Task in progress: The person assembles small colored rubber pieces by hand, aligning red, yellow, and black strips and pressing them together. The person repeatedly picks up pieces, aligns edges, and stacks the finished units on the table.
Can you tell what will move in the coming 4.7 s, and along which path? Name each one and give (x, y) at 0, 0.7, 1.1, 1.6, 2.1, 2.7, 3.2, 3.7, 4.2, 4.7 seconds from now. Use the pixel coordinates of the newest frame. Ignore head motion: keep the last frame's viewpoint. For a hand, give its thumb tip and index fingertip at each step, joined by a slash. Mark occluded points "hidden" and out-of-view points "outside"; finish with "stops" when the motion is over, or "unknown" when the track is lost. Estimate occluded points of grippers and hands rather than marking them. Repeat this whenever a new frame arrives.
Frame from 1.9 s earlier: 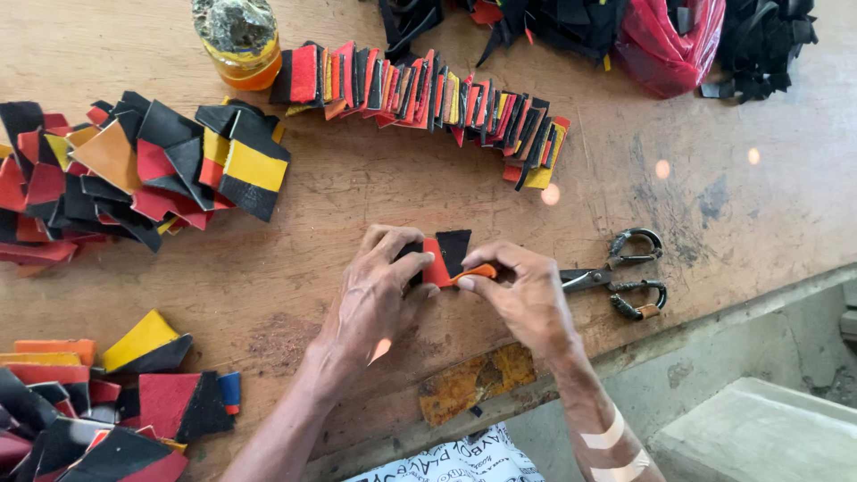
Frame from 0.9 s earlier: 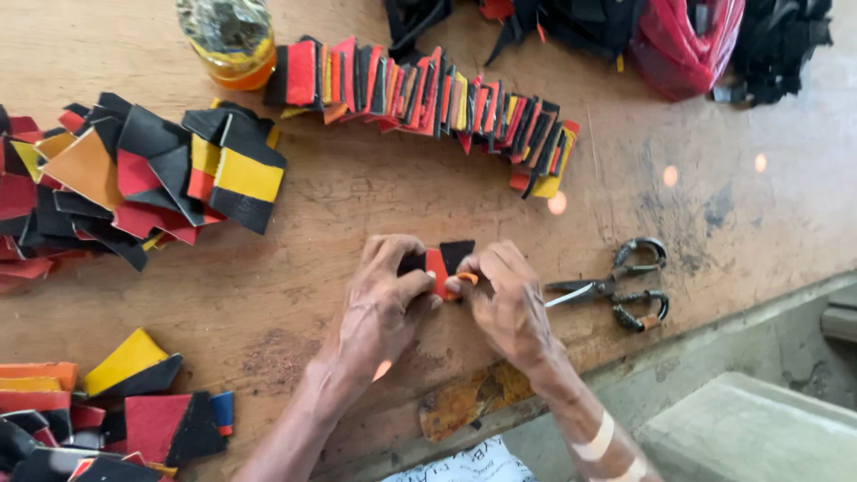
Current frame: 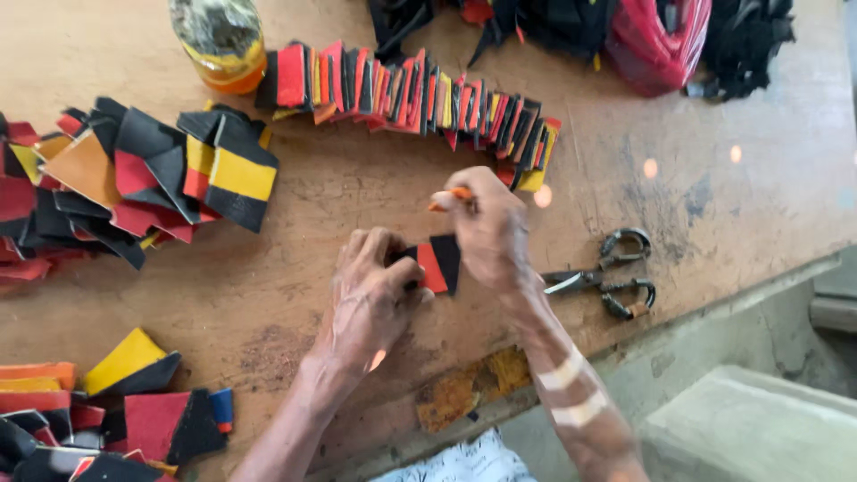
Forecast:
small orange rubber scrap: (455, 195) (450, 284) (428, 235) (438, 196) (425, 244) (417, 210) (475, 192) (494, 266) (498, 278) (498, 278)
black-red-black rubber patch: (430, 265) (430, 262) (426, 264) (424, 258) (422, 259) (419, 263) (438, 261) (421, 217) (235, 135) (243, 202)
left hand: (425, 296)/(417, 276) (425, 295)/(417, 263) (421, 297)/(416, 260) (419, 290)/(407, 250) (397, 273)/(403, 263) (402, 271)/(396, 268) (412, 271)/(404, 218) (405, 219)/(410, 194) (255, 138)/(176, 72) (413, 203)/(401, 146)
right hand: (443, 197)/(458, 194) (455, 268)/(440, 255) (439, 242)/(440, 229) (438, 202)/(446, 195) (421, 263)/(432, 261) (421, 221)/(430, 212) (463, 196)/(471, 192) (491, 262)/(504, 247) (520, 260)/(528, 245) (537, 201)/(571, 178)

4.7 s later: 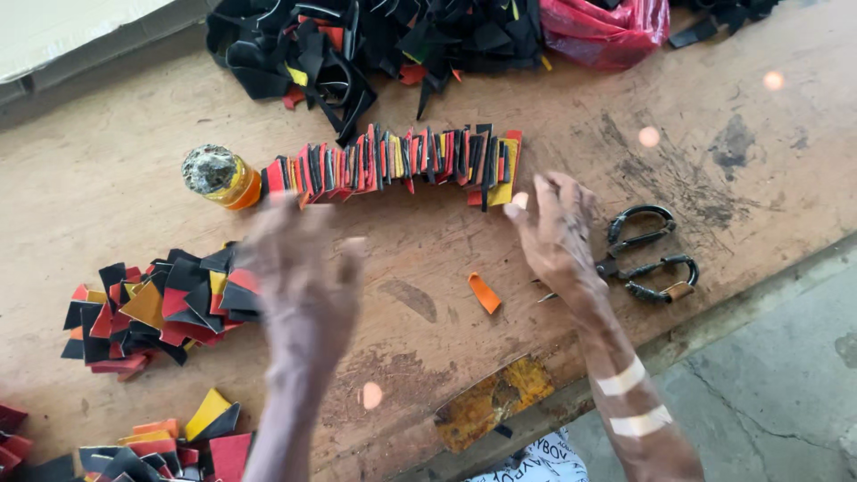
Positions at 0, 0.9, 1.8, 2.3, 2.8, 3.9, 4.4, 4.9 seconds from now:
red and yellow rubber piece: (505, 171) (557, 154) (362, 263) (367, 268) (367, 262) (364, 255) stops
long red rubber strip: (516, 143) (579, 125) (398, 361) (415, 252) (410, 245) (410, 241) (421, 242) (414, 245)
left hand: (355, 248)/(325, 210) (478, 193)/(489, 153) (358, 270)/(355, 261) (377, 284)/(375, 252) (390, 291)/(373, 249) (386, 287)/(370, 246) (387, 286)/(373, 252) (385, 289)/(362, 247)
right hand: (511, 208)/(536, 176) (580, 187)/(582, 161) (435, 345)/(434, 338) (429, 284)/(426, 265) (413, 279)/(413, 264) (413, 276)/(410, 258) (414, 272)/(415, 253) (407, 279)/(408, 257)

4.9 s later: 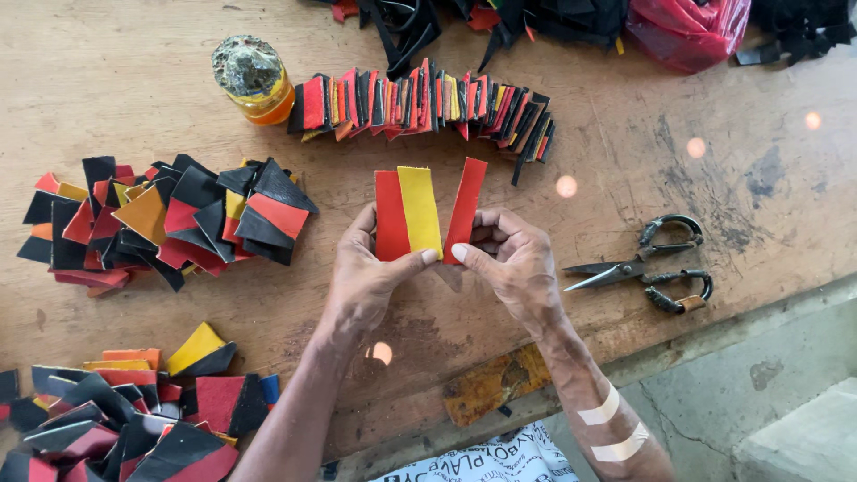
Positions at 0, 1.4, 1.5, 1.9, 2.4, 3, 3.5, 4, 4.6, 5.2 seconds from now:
red and yellow rubber piece: (408, 213) (406, 216) (407, 216) (410, 218) (415, 229) (418, 234) (417, 235) (423, 247) (417, 253) (416, 251)
long red rubber strip: (463, 210) (456, 214) (457, 214) (456, 219) (459, 228) (460, 234) (458, 236) (465, 247) stops
left hand: (435, 253)/(411, 202) (434, 255)/(410, 204) (434, 256)/(411, 207) (435, 253)/(421, 211) (434, 258)/(427, 223) (438, 260)/(427, 214) (443, 260)/(427, 217) (442, 263)/(441, 235) stops
right hand: (458, 247)/(460, 223) (452, 256)/(457, 233) (450, 256)/(454, 231) (456, 254)/(455, 239) (459, 259)/(457, 255) (461, 260)/(465, 268) (457, 258)/(461, 268) (464, 259)/(460, 250) (460, 266)/(459, 260) (459, 257)/(463, 262)

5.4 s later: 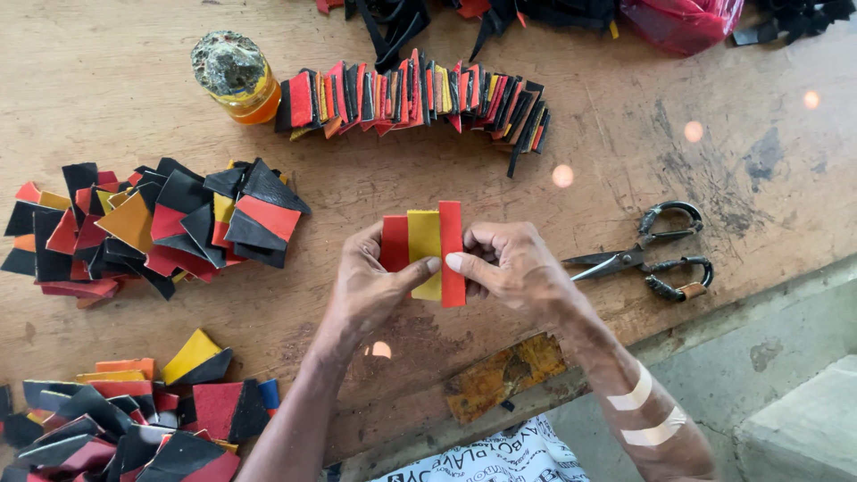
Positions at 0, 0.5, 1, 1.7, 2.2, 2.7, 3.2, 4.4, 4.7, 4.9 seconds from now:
red and yellow rubber piece: (411, 253) (415, 259) (415, 265) (414, 261) (413, 262) (414, 269) (412, 272) (417, 276) (430, 289) (427, 262)
long red rubber strip: (451, 253) (456, 255) (455, 259) (458, 250) (454, 258) (453, 259) (452, 263) (455, 271) (468, 276) (456, 244)
left hand: (440, 259)/(434, 229) (439, 253)/(432, 231) (438, 256)/(431, 235) (433, 244)/(421, 219) (429, 240)/(424, 211) (423, 239)/(426, 227) (416, 237)/(422, 228) (433, 251)/(432, 238) (436, 255)/(438, 242) (427, 246)/(418, 209)
right hand: (453, 257)/(459, 264) (456, 247)/(460, 253) (454, 246)/(459, 245) (455, 232)/(451, 231) (451, 240)/(456, 246) (447, 240)/(444, 228) (444, 242)/(441, 232) (442, 249)/(457, 251) (453, 250)/(454, 248) (500, 230)/(499, 216)

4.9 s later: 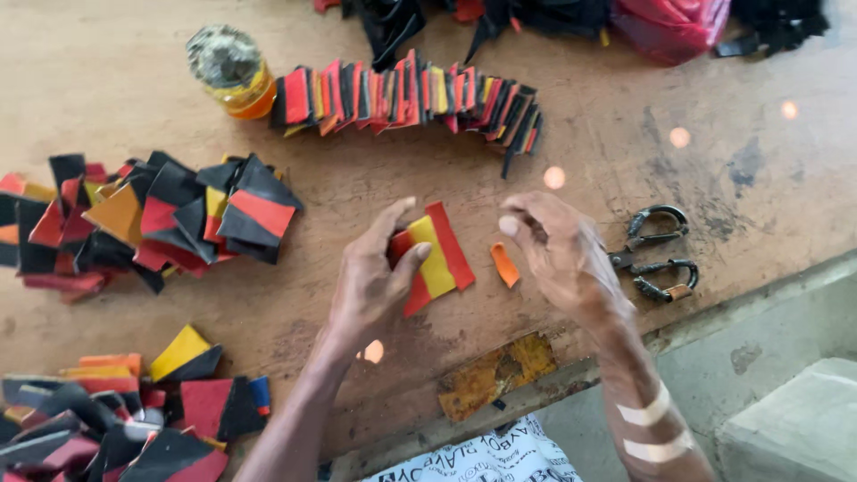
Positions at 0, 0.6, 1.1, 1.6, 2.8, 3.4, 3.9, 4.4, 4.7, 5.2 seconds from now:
small orange rubber scrap: (505, 264) (457, 279) (444, 221) (481, 217) (427, 262) (468, 219) (493, 272) stops
red and yellow rubber piece: (422, 264) (419, 253) (415, 248) (416, 252) (411, 251) (415, 252) (285, 216) (240, 189) (354, 217) (321, 209)
long red rubber strip: (450, 246) (447, 237) (445, 237) (448, 240) (444, 227) (447, 236) (321, 218) (269, 192) (358, 223) (361, 204)
left hand: (422, 248)/(414, 211) (420, 287)/(410, 233) (417, 291)/(407, 238) (412, 288)/(401, 233) (398, 286)/(386, 223) (399, 284)/(375, 219) (319, 238)/(303, 173) (280, 254)/(284, 175) (470, 201)/(462, 135) (346, 163)/(303, 95)
right hand: (495, 233)/(494, 219) (451, 264)/(462, 256) (447, 233)/(453, 232) (495, 220)/(497, 203) (419, 263)/(428, 253) (467, 217)/(475, 216) (540, 207)/(551, 187) (547, 159)/(562, 116) (548, 165)/(563, 127) (552, 163)/(566, 123)

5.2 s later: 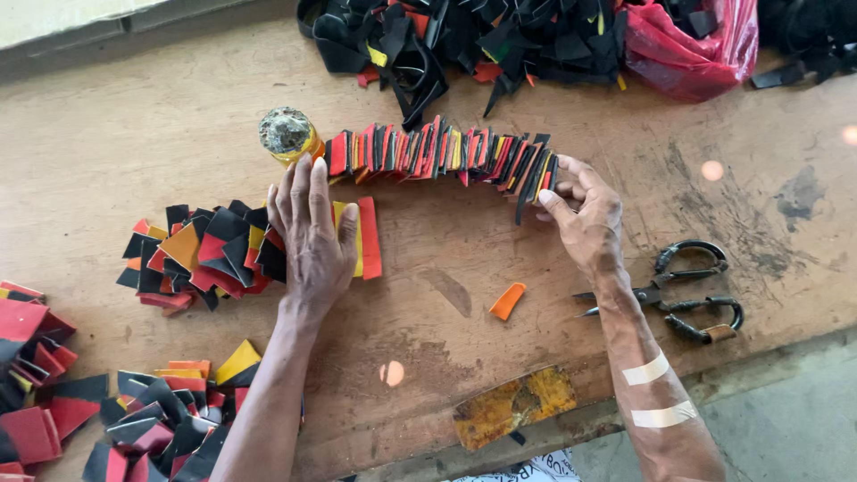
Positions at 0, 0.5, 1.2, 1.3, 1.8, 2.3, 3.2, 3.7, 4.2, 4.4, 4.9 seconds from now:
red and yellow rubber piece: (336, 241) (331, 223) (300, 225) stops
long red rubber strip: (370, 237) (358, 230) (336, 233) stops
small red and black rubber piece: (548, 179) (542, 177) (545, 179) (543, 185) (586, 197) (469, 276) (421, 253) stops
small black rubber rectangle: hidden hidden hidden hidden (595, 204) (477, 286) (459, 245) (455, 244) stops
left hand: (356, 205)/(318, 157) (371, 249)/(352, 204) (529, 231)/(529, 146) (527, 202)/(551, 147) (510, 207)/(545, 158) (462, 269)/(474, 256) (415, 249)/(421, 230) (416, 248)/(423, 229) (432, 271)/(425, 223) (433, 270)/(426, 223) (428, 259)/(422, 224)
right hand: (543, 194)/(553, 158) (539, 191)/(550, 155) (541, 199)/(544, 177) (542, 200)/(544, 174) (608, 204)/(611, 194) (499, 290)/(470, 266) (467, 253)/(468, 234) (460, 253)/(462, 234) (454, 258)/(459, 234) stops

